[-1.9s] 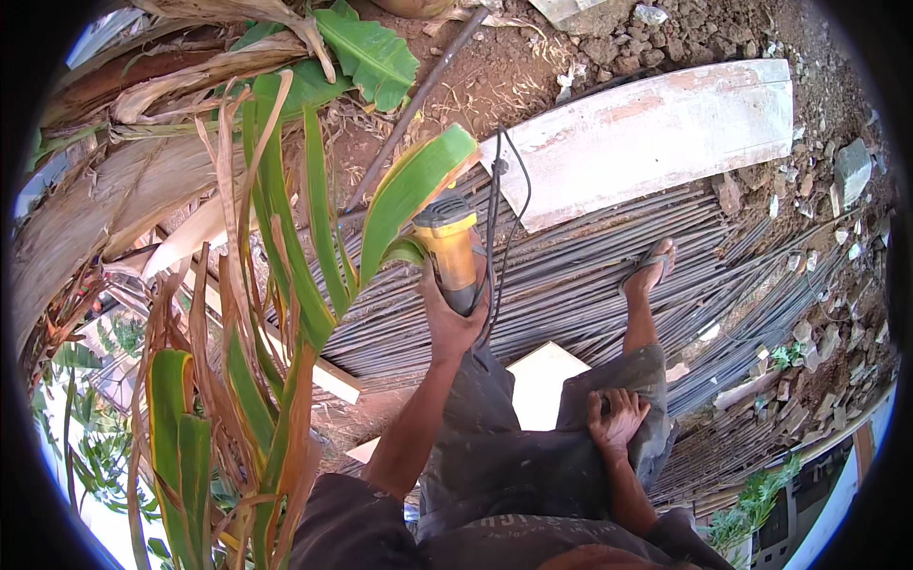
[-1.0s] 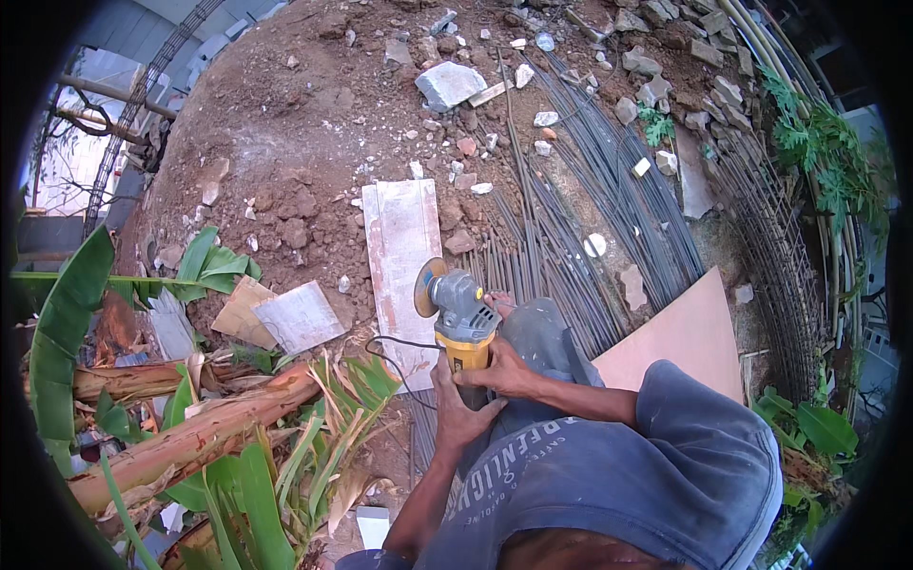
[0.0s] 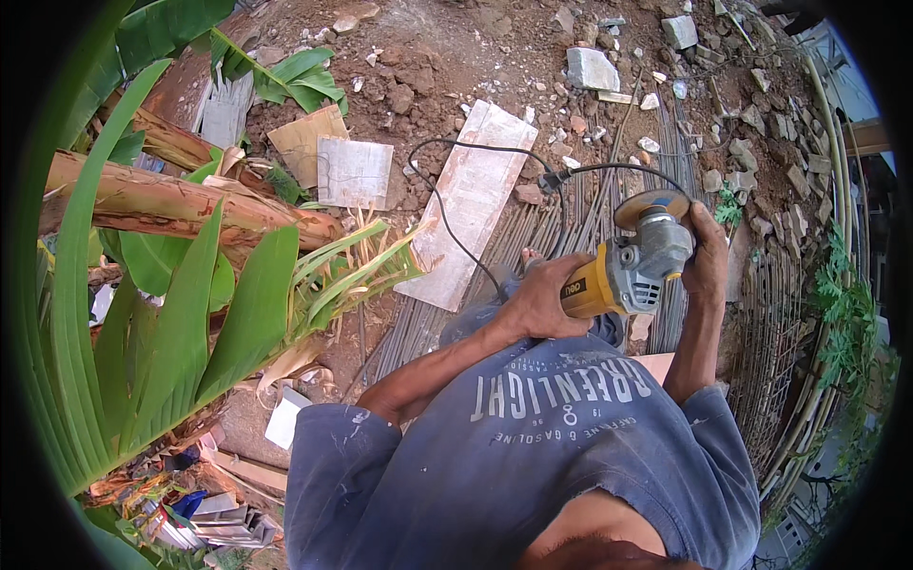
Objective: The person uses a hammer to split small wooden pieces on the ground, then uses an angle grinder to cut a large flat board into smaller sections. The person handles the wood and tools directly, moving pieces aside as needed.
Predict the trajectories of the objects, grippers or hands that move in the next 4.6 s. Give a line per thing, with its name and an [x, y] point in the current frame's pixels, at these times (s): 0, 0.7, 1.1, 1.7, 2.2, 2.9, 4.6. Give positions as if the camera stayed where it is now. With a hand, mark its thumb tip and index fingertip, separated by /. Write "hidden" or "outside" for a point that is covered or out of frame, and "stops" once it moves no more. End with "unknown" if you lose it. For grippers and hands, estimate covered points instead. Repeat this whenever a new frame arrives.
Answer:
yellow corded angle grinder: [599, 282] [662, 333] [729, 286] [763, 261] [624, 114] [442, 177] [630, 203]
left hand: [586, 323]/[592, 262] [627, 365]/[651, 311] [703, 319]/[720, 273] [750, 285]/[752, 260] [638, 149]/[615, 121] [473, 194]/[446, 179] [625, 244]/[622, 218]
right hand: [687, 203]/[667, 198] [753, 307]/[748, 300] [801, 356]/[792, 352] [788, 389]/[779, 386] [778, 265]/[768, 267] [718, 167]/[708, 173] [639, 195]/[617, 190]

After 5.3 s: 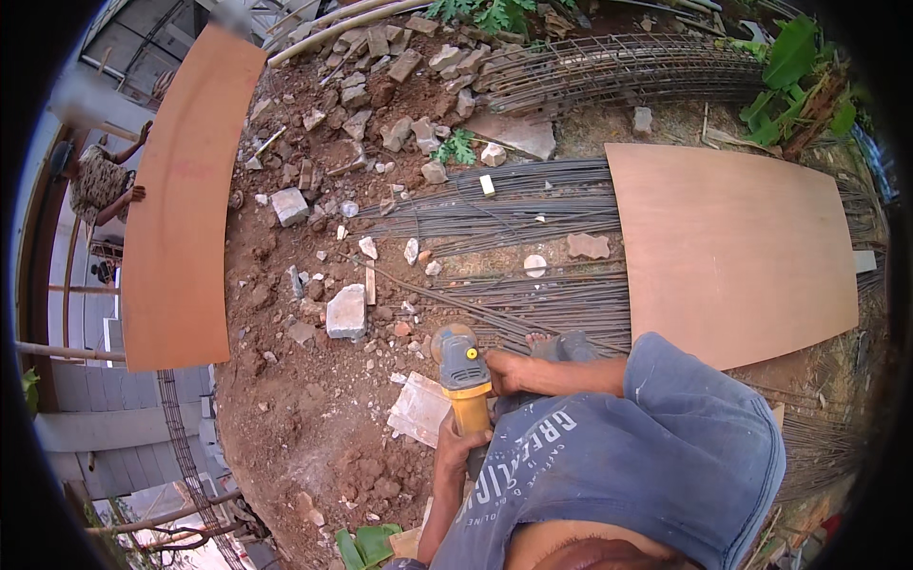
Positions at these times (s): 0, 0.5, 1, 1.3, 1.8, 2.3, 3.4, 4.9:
yellow corded angle grinder: [468, 402] [448, 397] [429, 404] [423, 417] [443, 451] [489, 443] [527, 446] [525, 459]
left hand: [493, 436]/[483, 406] [465, 430]/[461, 403] [443, 430]/[445, 416] [433, 434]/[439, 433] [441, 467]/[440, 465] [489, 461]/[486, 460] [525, 460]/[525, 462] [549, 442]/[548, 448]
right hand: [470, 361]/[457, 371] [483, 335]/[479, 347] [483, 351]/[480, 361] [546, 350]/[542, 357] [584, 403]/[578, 406] [667, 428]/[659, 434] [667, 434]/[659, 440] [624, 452]/[630, 444]

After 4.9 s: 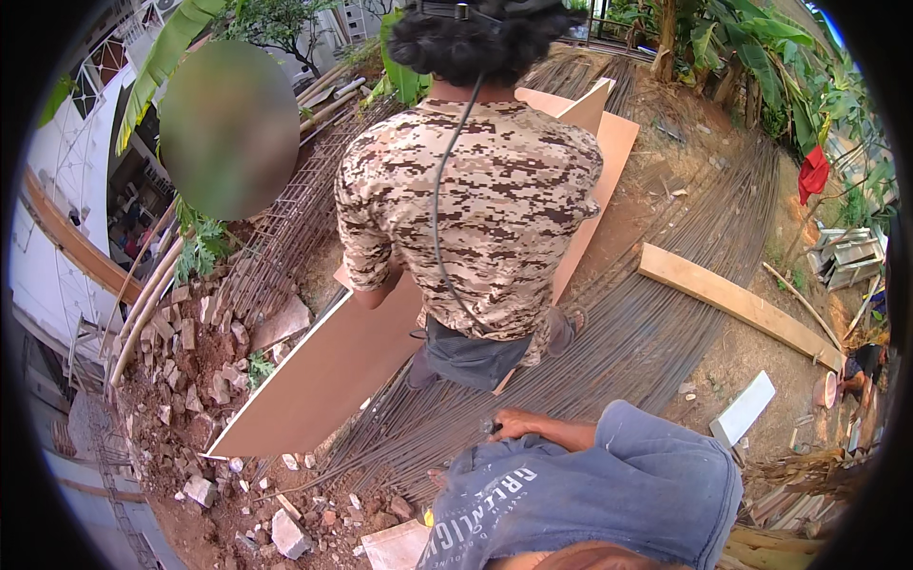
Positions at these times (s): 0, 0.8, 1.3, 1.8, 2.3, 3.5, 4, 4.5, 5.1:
yellow corded angle grinder: [429, 517] [436, 516] [431, 533] [407, 556] [353, 552] [332, 482] stops
white extension socket block: [290, 375] [290, 375] [290, 375] [290, 375] [290, 375] [283, 379] [289, 411] [295, 428] [295, 428]
left hand: [429, 492]/[440, 496] [446, 529]/[457, 527] [442, 539]/[448, 540] [419, 554]/[428, 556] [360, 546]/[365, 550] [331, 478]/[338, 482] [328, 472]/[336, 475] stops
right hand: [491, 442]/[498, 431] [496, 428]/[502, 422] [445, 380]/[447, 391] [350, 397]/[349, 408] [289, 374]/[291, 384] [297, 375]/[295, 361] [308, 389]/[310, 398] [308, 394]/[314, 390] [313, 397]/[314, 389]

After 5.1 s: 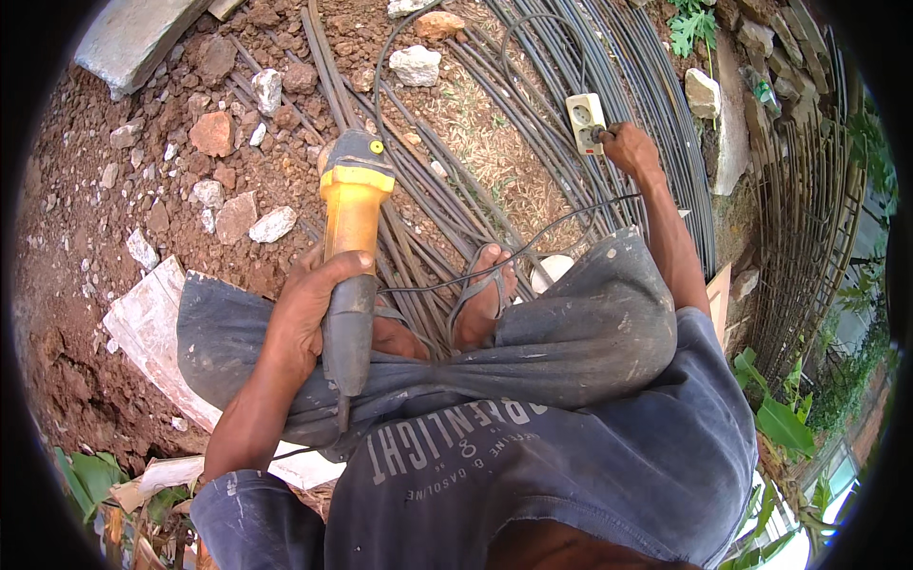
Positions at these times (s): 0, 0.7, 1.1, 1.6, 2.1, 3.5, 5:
yellow corded angle grinder: [352, 228] [348, 231] [335, 226] [271, 190] [305, 149] [85, 259] [177, 207]
white extension socket block: [586, 123] [599, 119] [600, 119] [596, 119] [603, 119] [698, 134] [698, 134]
long white-stained wooden board: [168, 349] [168, 349] [168, 349] [168, 349] [168, 349] [168, 349] [218, 361]
left hand: [365, 255]/[361, 247] [356, 257]/[356, 256] [350, 255]/[347, 253] [301, 228]/[304, 217] [348, 193]/[321, 152] [220, 446]/[219, 435] [273, 470]/[272, 495]
right hand: [601, 135]/[612, 138] [613, 135]/[625, 138] [615, 134]/[627, 135] [611, 134]/[625, 137] [596, 117]/[614, 115] [82, 325]/[69, 205] [162, 224]/[159, 183]

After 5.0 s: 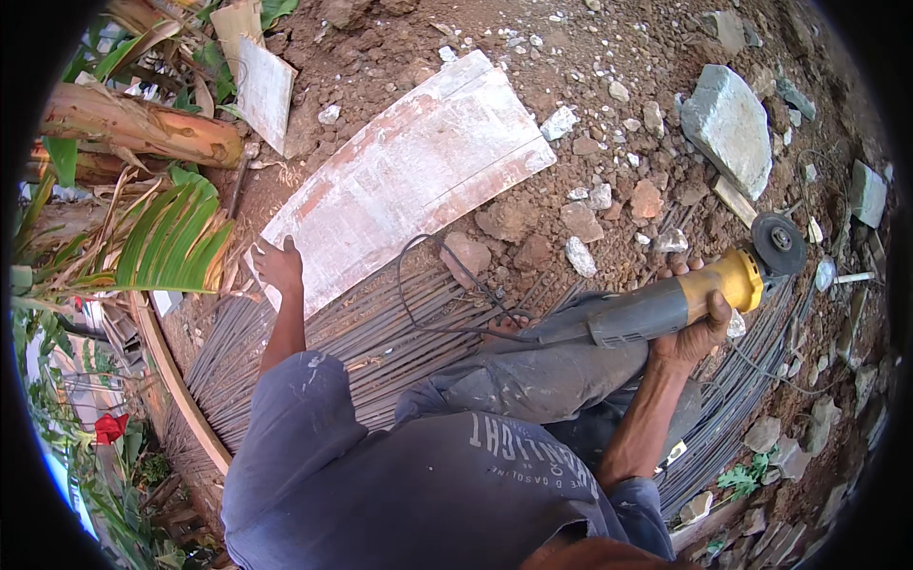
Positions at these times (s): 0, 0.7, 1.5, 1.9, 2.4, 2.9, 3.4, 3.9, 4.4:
yellow corded angle grinder: [709, 289] [709, 262] [707, 234] [692, 184] [575, 155] [475, 158] [514, 145] [616, 111] [649, 132]
long white-stained wooden board: [399, 174] [396, 189] [396, 189] [396, 189] [396, 189] [396, 189] [396, 189] [392, 192] [461, 179]
left hand: [288, 239]/[255, 236] [542, 312]/[550, 299] [654, 319]/[650, 257] [623, 287]/[625, 252] [538, 255]/[535, 234] [502, 248]/[491, 235] [480, 244]/[463, 235] [369, 263]/[375, 267] [478, 232]/[491, 233]
right hand: [718, 297]/[706, 258] [864, 394]/[872, 397] [684, 236]/[691, 225] [672, 171]/[681, 177] [557, 165]/[564, 159] [467, 177]/[466, 171] [503, 165]/[501, 161] [610, 131]/[606, 122] [639, 152]/[636, 141]

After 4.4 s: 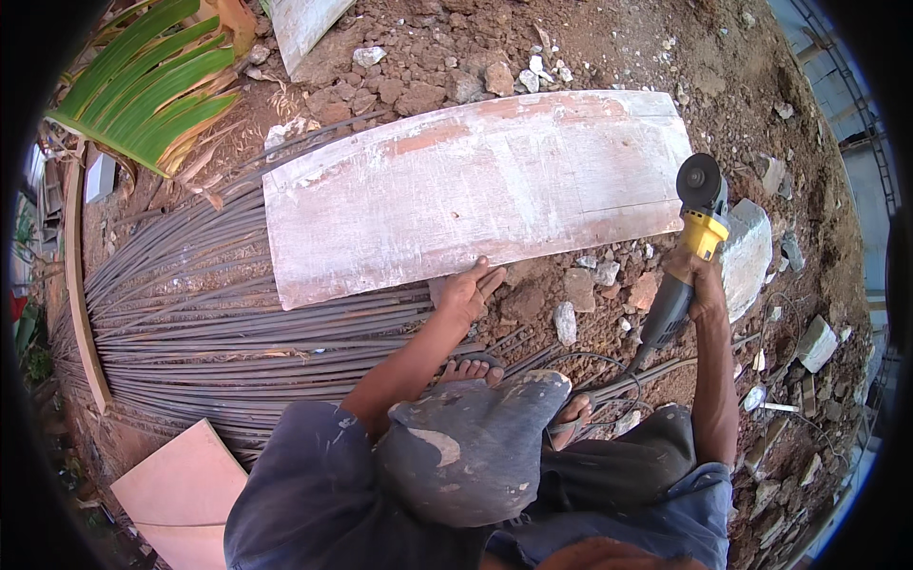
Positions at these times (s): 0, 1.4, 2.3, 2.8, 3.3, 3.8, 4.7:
yellow corded angle grinder: [696, 245] [646, 189] [614, 159] stops
long white-stained wooden board: [478, 192] [494, 205] [490, 199] stops
left hand: [477, 257]/[487, 262] [316, 262]/[293, 252] [315, 261]/[284, 258] stops
right hand: [681, 258]/[677, 245] [633, 202]/[639, 183] [602, 178]/[604, 159] stops

